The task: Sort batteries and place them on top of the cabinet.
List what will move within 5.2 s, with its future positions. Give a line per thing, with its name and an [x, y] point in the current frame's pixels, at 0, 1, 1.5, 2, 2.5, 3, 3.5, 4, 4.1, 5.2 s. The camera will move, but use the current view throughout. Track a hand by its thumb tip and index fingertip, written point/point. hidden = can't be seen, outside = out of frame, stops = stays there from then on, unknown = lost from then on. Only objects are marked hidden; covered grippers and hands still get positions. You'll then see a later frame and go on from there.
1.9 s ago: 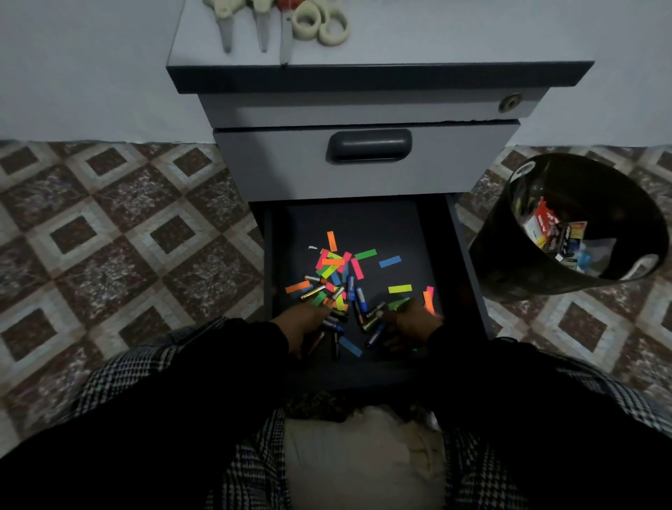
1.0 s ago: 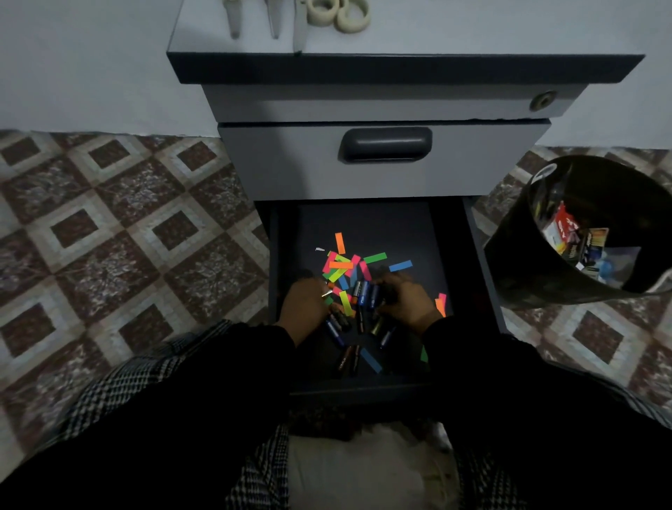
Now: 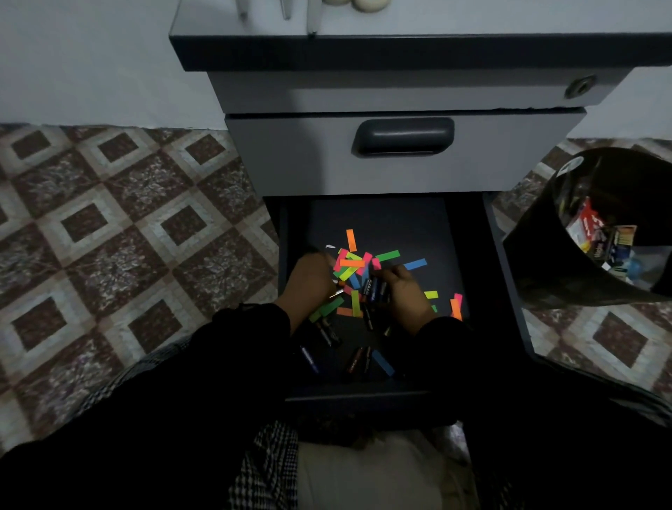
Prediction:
bunch of blue batteries: [377, 289] [409, 287] [410, 292] [412, 297] [414, 296] [428, 299] [419, 300] [421, 296] [426, 287] outside
bunch of black batteries: [328, 332] [349, 344] [350, 332] [351, 330] [343, 332] [346, 336] [363, 322] [361, 321] [362, 311] outside
left hand: [330, 284]/[336, 278] [340, 324]/[348, 305] [343, 333]/[352, 310] [346, 326]/[350, 308] [347, 312]/[348, 307] [349, 340]/[352, 314] [364, 326]/[373, 316] [359, 323]/[366, 299] [361, 318]/[368, 291] outside
right hand: [372, 296]/[372, 263] [406, 307]/[404, 269] [407, 309]/[404, 271] [409, 311]/[405, 274] [413, 315]/[406, 276] [425, 323]/[418, 280] [417, 319]/[409, 277] [420, 319]/[411, 276] [425, 313]/[417, 269] outside

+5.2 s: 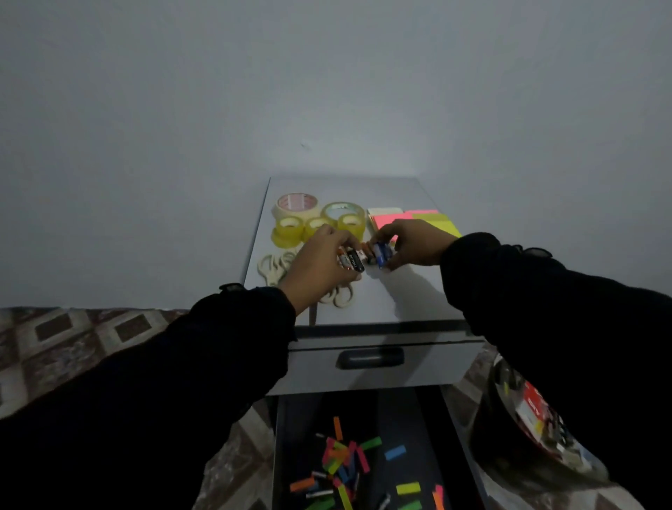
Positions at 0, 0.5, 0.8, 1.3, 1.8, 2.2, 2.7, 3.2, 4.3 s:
bunch of blue batteries: [382, 253] [371, 243] stops
bunch of black batteries: [352, 259] [351, 246] [363, 242] [366, 243] [360, 255] [360, 255] hidden hidden hidden
left hand: [359, 276]/[359, 247] [357, 260]/[356, 236] [365, 254]/[366, 233] [378, 258]/[375, 237] [366, 416]/[365, 387] outside/[344, 491] outside outside outside
right hand: [385, 269]/[374, 241] [374, 251]/[363, 226] [385, 247]/[377, 227] [394, 255]/[388, 235] [412, 386]/[401, 360] [420, 508]/[405, 475] outside outside outside/[386, 501]

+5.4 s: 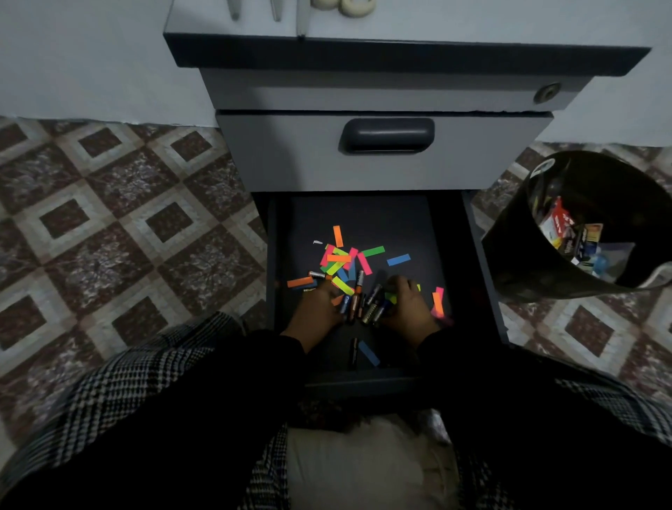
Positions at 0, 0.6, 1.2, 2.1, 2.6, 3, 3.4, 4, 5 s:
bunch of blue and copper batteries: [349, 306] [351, 308] [352, 307] [358, 226] [346, 71] [317, 7] outside outside outside
bunch of gold and dark batteries: [376, 308] [375, 309] [376, 307] [426, 223] [452, 17] outside outside hidden hidden
left hand: [343, 314]/[340, 294] [356, 319]/[362, 283] [356, 314]/[361, 284] [372, 258]/[366, 203] [370, 105]/[353, 31] [342, 20]/outside outside outside outside
right hand: [375, 317]/[386, 280] [366, 321]/[382, 282] [368, 311]/[376, 285] [431, 246]/[417, 199] [459, 43]/outside [407, 6]/outside outside outside outside

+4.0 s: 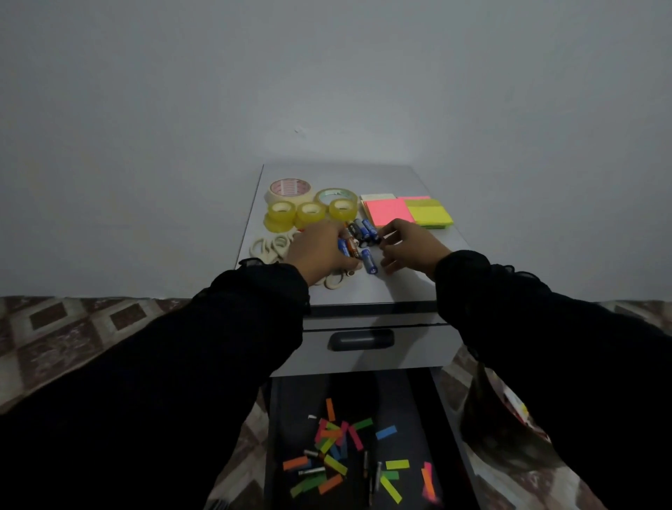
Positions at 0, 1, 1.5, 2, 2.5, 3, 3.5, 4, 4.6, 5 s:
bunch of blue and copper batteries: [349, 247] [355, 255] stops
bunch of silver and orange batteries: hidden [312, 470] [312, 470] [317, 467] [321, 464] [323, 468] [324, 471] [322, 485] stops
left hand: [360, 264]/[348, 238] [366, 269]/[350, 244] [360, 384]/[349, 361] [336, 482]/[329, 452] [326, 471]/[325, 435] [320, 468]/[319, 444] [330, 465]/[332, 445] [326, 499]/[335, 460] [326, 475]/[336, 458] [326, 481]/[335, 460]
right hand: [388, 252]/[379, 239] [396, 255]/[387, 242] [403, 344]/[395, 330] [410, 465]/[400, 445] [391, 483]/[382, 453] [382, 481]/[372, 449] [376, 487]/[367, 446] [369, 492]/[356, 455] [370, 478]/[360, 450] [371, 481]/[361, 452]

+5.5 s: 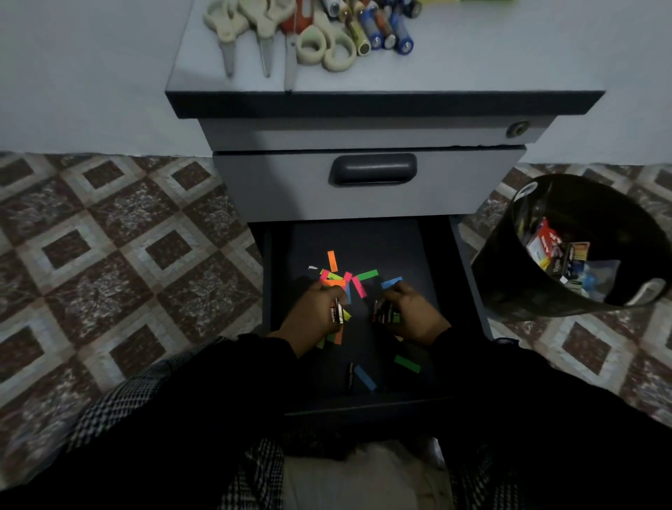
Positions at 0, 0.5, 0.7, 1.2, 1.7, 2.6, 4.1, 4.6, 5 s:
bunch of silver and orange batteries: [337, 312] [344, 260] [356, 215] [345, 71] [295, 24] [372, 12] hidden [373, 29] [373, 29]
bunch of dark batteries: [382, 311] [427, 251] [443, 206] [437, 18] outside [443, 30] [419, 28] stops
left hand: [346, 317]/[345, 303] [346, 283]/[354, 250] [358, 243]/[368, 202] [352, 121]/[360, 73] [308, 75]/[311, 27] [372, 36]/[381, 2] [395, 65]/[383, 24] [356, 271]/[352, 229] [339, 330]/[338, 304]
right hand: [383, 323]/[376, 300] [425, 268]/[411, 242] [439, 234]/[421, 201] [423, 65]/[407, 37] [372, 27]/[351, 11] [450, 15]/outside [453, 13]/outside [432, 259]/[418, 234] [419, 336]/[411, 312]

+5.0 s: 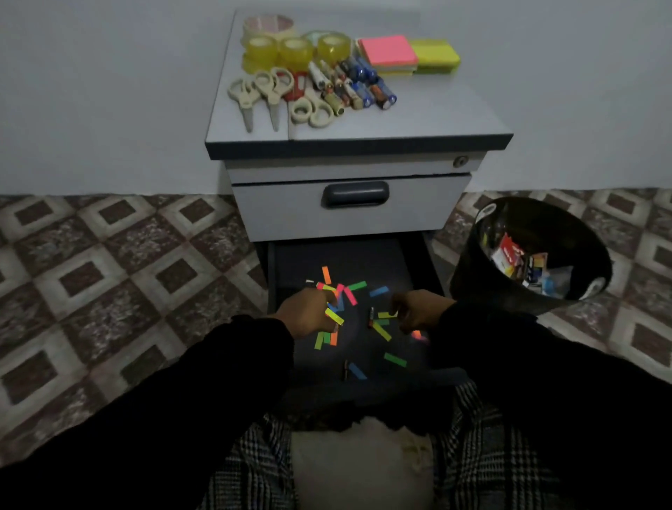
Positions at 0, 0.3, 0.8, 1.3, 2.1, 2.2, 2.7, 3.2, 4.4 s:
black battery: [345, 370] [345, 370] [345, 370] [345, 358] [340, 333] [339, 329] [336, 312] [325, 231] [312, 97]
black and copper battery: [371, 317] [371, 317] [371, 316] [372, 321] [373, 318] [374, 318] [377, 279] [381, 220] [341, 80]
left hand: [334, 326]/[333, 305] [331, 340]/[331, 320] [340, 356]/[353, 348] [341, 345]/[348, 340] [346, 343]/[350, 328] [346, 338]/[351, 324] [339, 318]/[343, 298] [329, 246]/[335, 219] [323, 116]/[322, 83]
right hand: [401, 328]/[394, 310] [388, 322]/[382, 308] [373, 325]/[368, 295] [372, 326]/[363, 306] [368, 317]/[363, 299] [369, 316]/[364, 300] [372, 306]/[367, 297] [384, 228]/[375, 213] [340, 99]/[336, 60]

